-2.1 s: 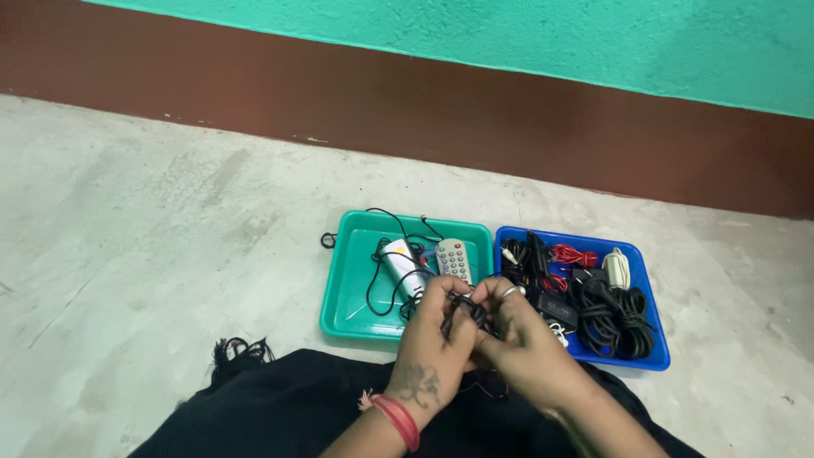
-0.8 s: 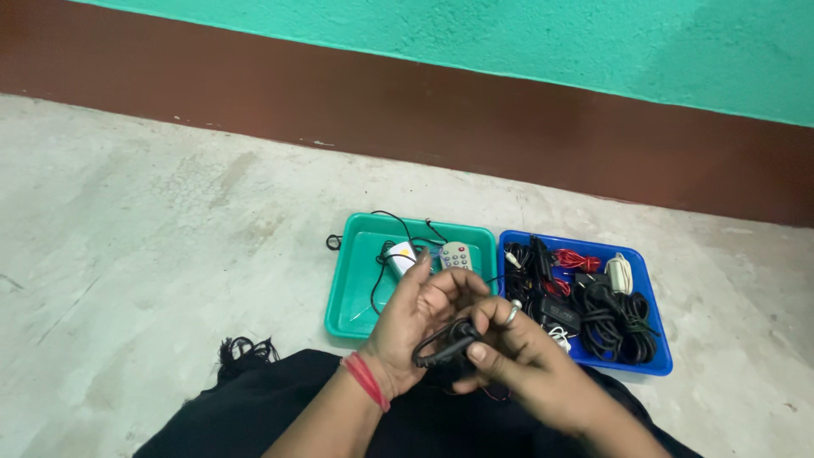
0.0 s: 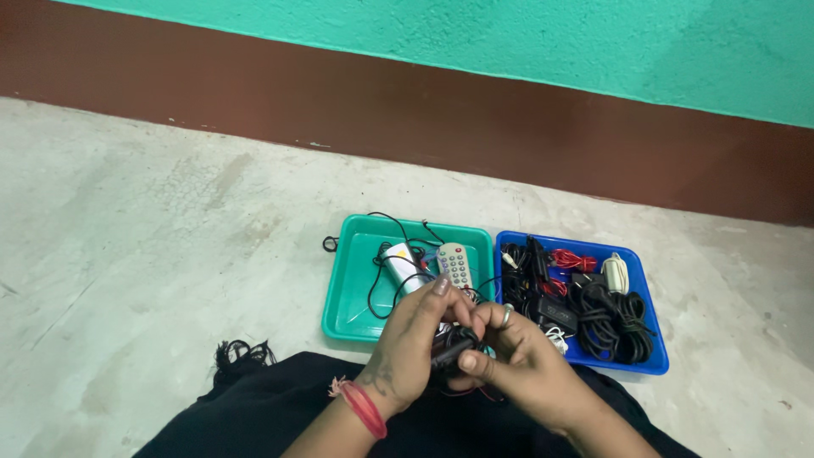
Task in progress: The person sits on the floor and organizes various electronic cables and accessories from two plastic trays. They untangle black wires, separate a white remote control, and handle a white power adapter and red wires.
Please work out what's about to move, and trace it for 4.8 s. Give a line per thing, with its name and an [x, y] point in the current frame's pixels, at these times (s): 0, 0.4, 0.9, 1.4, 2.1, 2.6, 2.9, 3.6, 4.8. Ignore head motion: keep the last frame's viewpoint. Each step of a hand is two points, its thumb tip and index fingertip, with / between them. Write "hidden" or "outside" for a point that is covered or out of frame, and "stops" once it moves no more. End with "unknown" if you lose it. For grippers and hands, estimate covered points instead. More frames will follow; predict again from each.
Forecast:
small black adapter with wrapped cord: [454, 352] [453, 351] [467, 353] [468, 343] [531, 320] [540, 305] stops
thin tangled black wire: [397, 270] [397, 270] [397, 270] [397, 270] [397, 270] [397, 270] [463, 305] [424, 276] [444, 268]
left hand: [441, 279]/[462, 319] [446, 286]/[463, 327] [461, 309]/[467, 345] [446, 277]/[468, 293] [460, 298]/[449, 298] [461, 375]/[457, 349] [462, 365]/[459, 345] [404, 265]/[410, 260] [430, 273]/[394, 229]
right hand: [463, 356]/[470, 338] [466, 348]/[470, 340] [462, 360]/[462, 349] [456, 322]/[449, 300] [530, 307]/[528, 290] [488, 334]/[488, 314] [477, 318]/[469, 287] [469, 356]/[479, 313] [538, 272]/[537, 258]

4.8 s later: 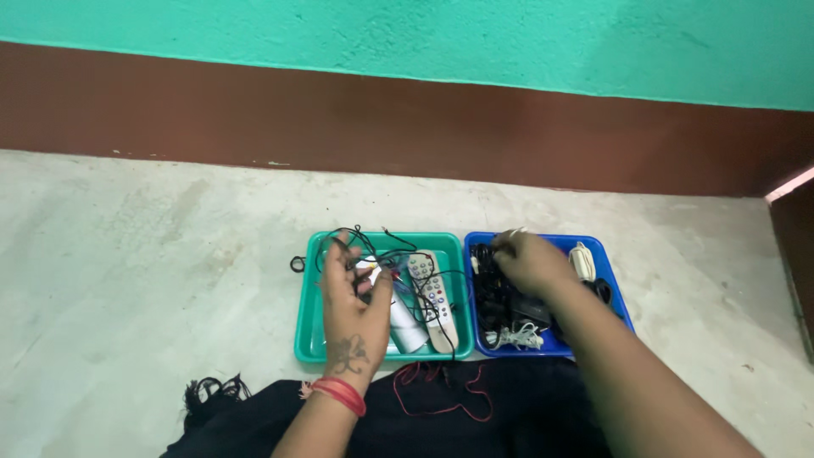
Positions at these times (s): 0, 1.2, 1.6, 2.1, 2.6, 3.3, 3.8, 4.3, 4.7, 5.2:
long coiled black cable: [486, 270] [460, 284] [435, 301] [429, 304] [416, 309] [381, 270] [416, 282] [417, 295] [426, 312] [422, 310]
thin tangled black wire: [379, 274] [318, 284] stops
left hand: [387, 273]/[345, 231] [407, 370]/[416, 330] [394, 277]/[411, 266] [427, 288]/[432, 272] [387, 266]/[440, 267] [362, 256]/[365, 231] [425, 276]/[398, 258] [428, 283]/[411, 259] [416, 274]/[429, 275] [416, 276]/[415, 258]
right hand: [499, 257]/[497, 244] [490, 277]/[506, 272] [467, 290]/[482, 273] [458, 302]/[460, 298] [442, 316]/[431, 300] [424, 335]/[420, 329] [431, 313]/[465, 250] [449, 299]/[457, 296] [466, 316]/[449, 296] [455, 293]/[451, 287]

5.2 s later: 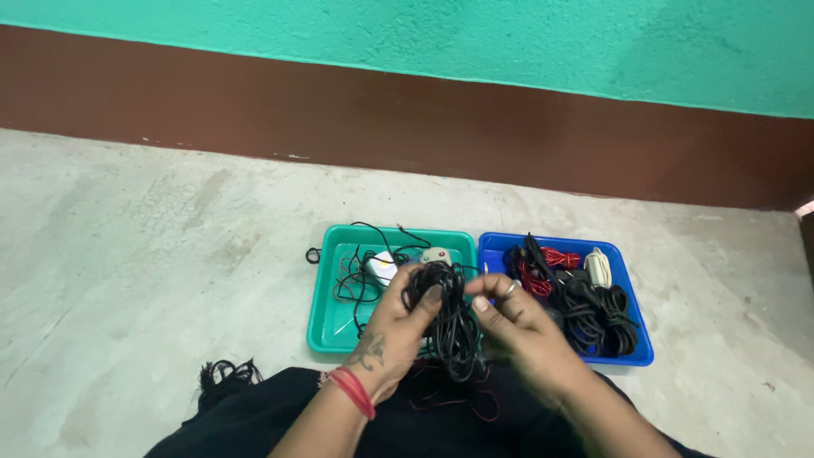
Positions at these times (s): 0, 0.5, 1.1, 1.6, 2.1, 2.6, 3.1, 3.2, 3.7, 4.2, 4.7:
long coiled black cable: [448, 318] [445, 310] [379, 282] [315, 253] [306, 238] [378, 254] [364, 265] [363, 266] [359, 271] [367, 272] [347, 267]
thin tangled black wire: [361, 282] [361, 282] [361, 282] [402, 319] [448, 281] [452, 268] [425, 266] [417, 271] [395, 244] [422, 241] [421, 263]
white and silver handheld device: [383, 270] [383, 270] [383, 270] [383, 270] [420, 291] [408, 290] stops
left hand: [441, 286]/[440, 270] [460, 307]/[427, 266] [384, 268]/[357, 229] [324, 223]/[283, 208] [305, 209]/[258, 205] [401, 262]/[381, 241] [416, 298]/[391, 265] [420, 308]/[399, 276] [423, 315]/[403, 284] [382, 277]/[373, 280] [422, 277]/[428, 280]
right hand: [477, 307]/[473, 301] [476, 302]/[480, 294] [483, 278]/[465, 289] [400, 269]/[401, 238] [399, 293]/[389, 289] [484, 247]/[478, 228] [426, 221]/[449, 209] [398, 218]/[415, 209] [391, 229]/[390, 216] [476, 251]/[479, 204] [449, 313]/[442, 294]

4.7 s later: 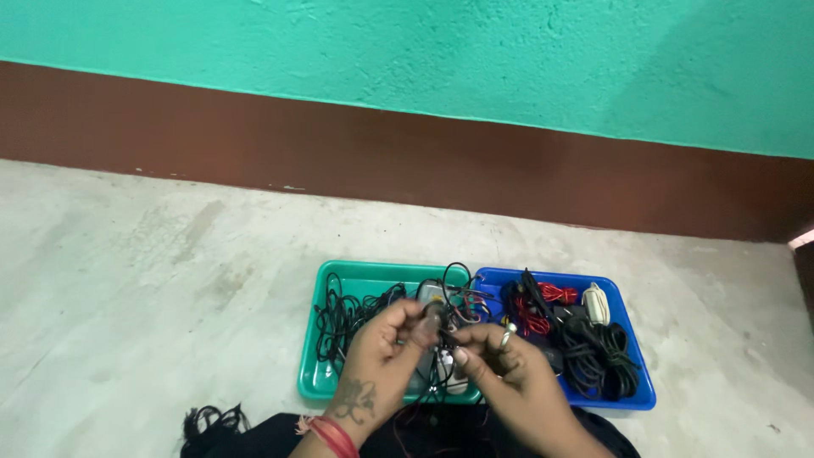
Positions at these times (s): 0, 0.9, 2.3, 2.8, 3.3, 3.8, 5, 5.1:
thin tangled black wire: [444, 326] [469, 336] [461, 323] [477, 341] [486, 334] [480, 332] [473, 330] [465, 325]
left hand: [436, 322]/[442, 322] [473, 358]/[466, 303] [428, 336]/[456, 282] [459, 357]/[482, 345] [474, 341]/[483, 327] [483, 350]/[489, 346] [474, 342]/[469, 336] [466, 330]/[461, 323]
right hand: [463, 357]/[454, 335] [490, 356]/[486, 371] [510, 369]/[523, 352] [483, 376]/[489, 288] [505, 334]/[512, 300] [495, 342]/[506, 293] [489, 341]/[478, 333] [485, 341]/[474, 334]

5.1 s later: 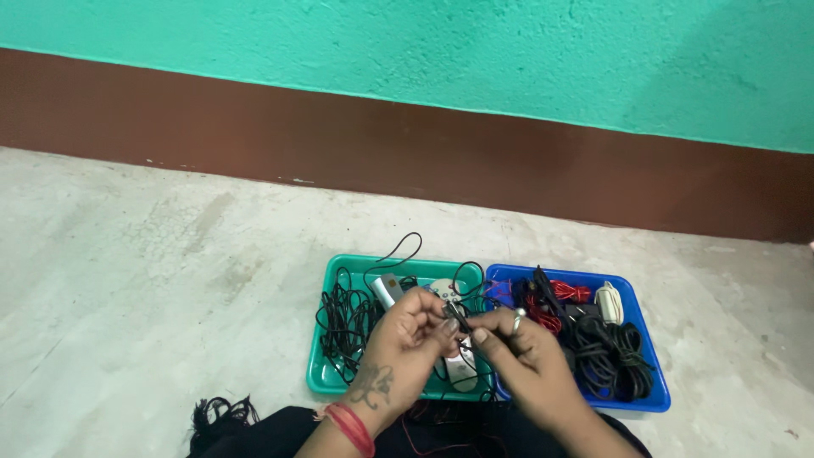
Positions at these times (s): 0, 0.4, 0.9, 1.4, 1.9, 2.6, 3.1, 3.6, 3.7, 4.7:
thin tangled black wire: [458, 321] [457, 319] [462, 320] [466, 320] [464, 320] [461, 322] [464, 345] [477, 346] [477, 345] [460, 323]
left hand: [457, 325]/[453, 318] [457, 325]/[450, 318] [458, 319]/[467, 300] [455, 316]/[464, 298] [455, 319]/[454, 312] [461, 318]/[473, 307] [461, 342]/[469, 345] [471, 349]/[490, 345] [471, 348]/[492, 344] [454, 325]/[476, 318]
right hand: [477, 336]/[466, 329] [470, 337]/[470, 335] [477, 339]/[476, 338] [482, 334]/[477, 328] [481, 333]/[477, 340] [469, 338]/[469, 351] [485, 358]/[474, 345] [496, 331]/[490, 324] [496, 329]/[491, 323] [465, 344]/[475, 312]

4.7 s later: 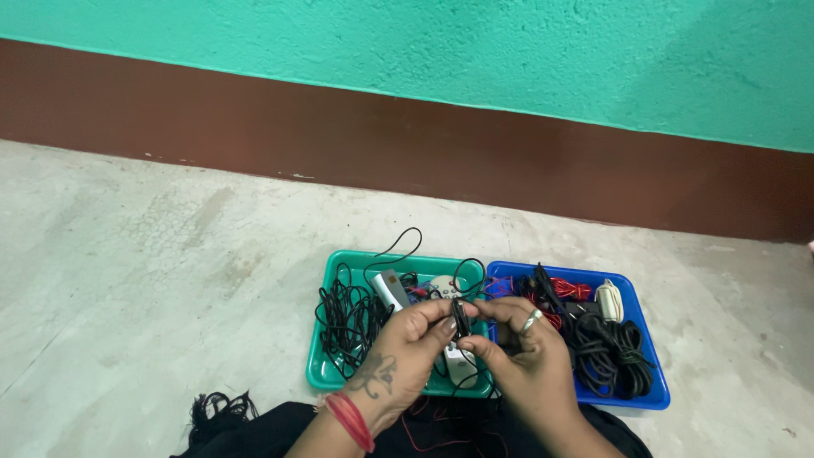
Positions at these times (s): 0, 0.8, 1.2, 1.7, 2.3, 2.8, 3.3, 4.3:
thin tangled black wire: [460, 321] [464, 321] [461, 323] [465, 321] [481, 325] [476, 339] [473, 330] [502, 315]
left hand: [455, 322]/[477, 315] [460, 317]/[466, 306] [452, 312]/[466, 299] [453, 309]/[463, 301] [467, 324]/[469, 322] [474, 361]/[477, 339] [475, 345]/[476, 321] [475, 337]/[455, 280]
right hand: [466, 341]/[476, 310] [466, 340]/[472, 324] [465, 343]/[473, 323] [470, 337]/[481, 326] [499, 327]/[497, 318] [488, 344]/[488, 332] [490, 337]/[482, 321] [544, 308]/[532, 300]

